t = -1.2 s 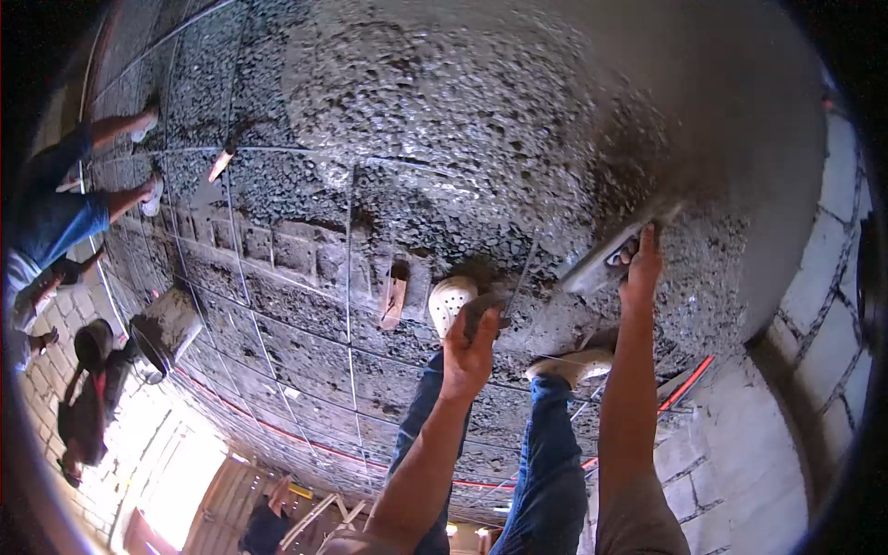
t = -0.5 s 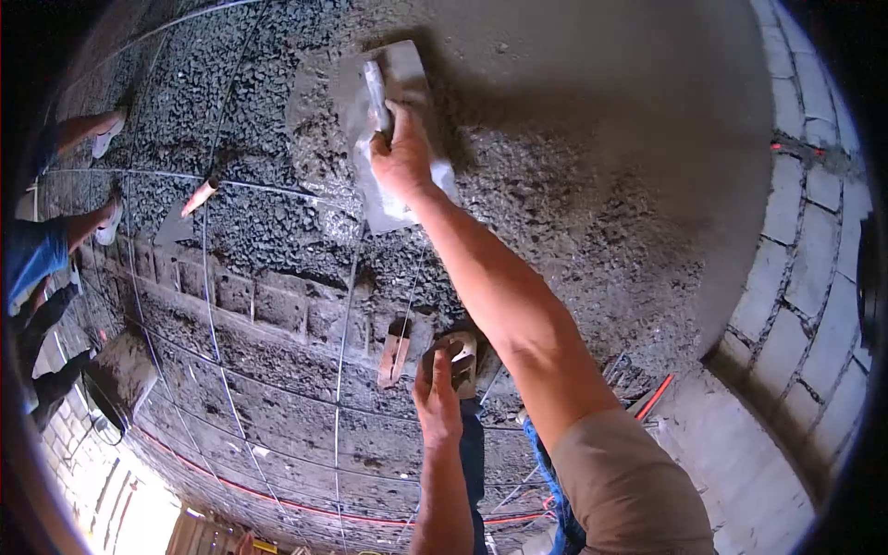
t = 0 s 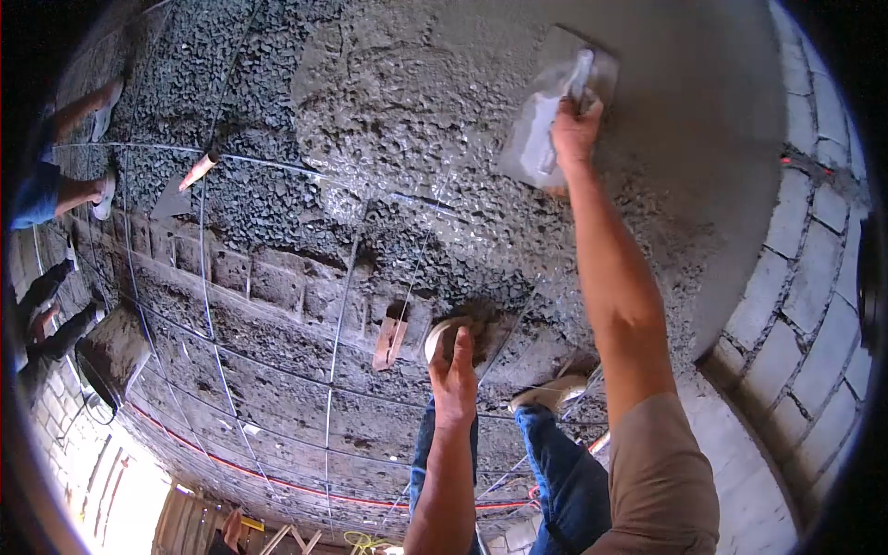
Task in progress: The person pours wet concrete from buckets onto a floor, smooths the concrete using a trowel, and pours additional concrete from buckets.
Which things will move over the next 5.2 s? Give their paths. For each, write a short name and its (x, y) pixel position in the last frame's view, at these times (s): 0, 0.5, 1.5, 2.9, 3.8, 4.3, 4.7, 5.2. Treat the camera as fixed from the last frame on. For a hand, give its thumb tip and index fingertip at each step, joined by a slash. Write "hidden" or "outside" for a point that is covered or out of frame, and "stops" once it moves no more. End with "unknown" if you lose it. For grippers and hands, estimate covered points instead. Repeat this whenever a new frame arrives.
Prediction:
rectangular steel finishing trowel: (559, 111) (549, 248) (543, 462) (547, 447) stops
concrete-stained bucket with yellow label: (112, 357) (112, 357) (112, 357) (112, 357) (334, 211) (336, 209) (336, 203) (277, 238)
small dark block: (450, 340) (474, 328) (522, 467) (160, 349) (218, 327) (182, 278) hidden hidden
left hand: (459, 332)/(466, 326) (488, 323)/(485, 314) (533, 471)/(520, 452) (136, 333)/(160, 326) (224, 322)/(240, 311) (211, 271)/(218, 271) (197, 231)/(205, 246) (171, 316)/(176, 319)
right hand: (562, 98)/(579, 90) (576, 265)/(590, 242) (542, 476)/(546, 472) (313, 446)/(324, 423) (401, 401)/(417, 364) (295, 355)/(364, 327) (259, 334)/(307, 328) (351, 356)/(400, 347)

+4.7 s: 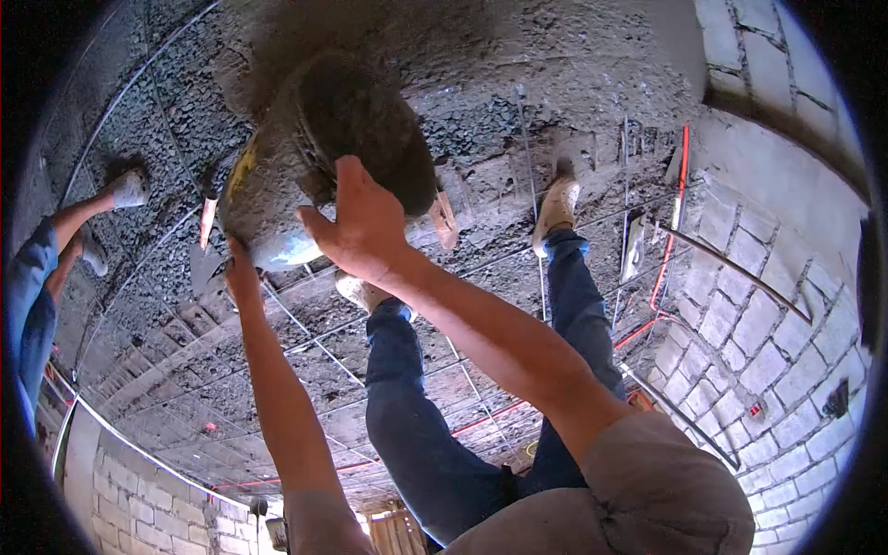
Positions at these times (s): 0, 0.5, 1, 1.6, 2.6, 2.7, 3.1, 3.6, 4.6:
concrete-stained bucket with yellow label: (322, 164) (326, 205) (414, 102) outside (259, 252) (232, 267) (123, 273) (127, 232) (172, 269)
small dark block: hidden hidden hidden hidden (199, 400) (198, 399) (195, 397) (337, 432) (389, 454)
left hand: (229, 239)/(244, 255) (244, 296)/(254, 310) (262, 260)/(258, 300) unknown
right hand: (309, 216)/(339, 183) (375, 163)/(410, 147) (537, 59)/(523, 75) (651, 67)/(609, 69) (496, 140)/(467, 143) (483, 146)/(454, 149) (129, 305)/(141, 267) (160, 304)/(158, 300) (685, 194)/(685, 189)

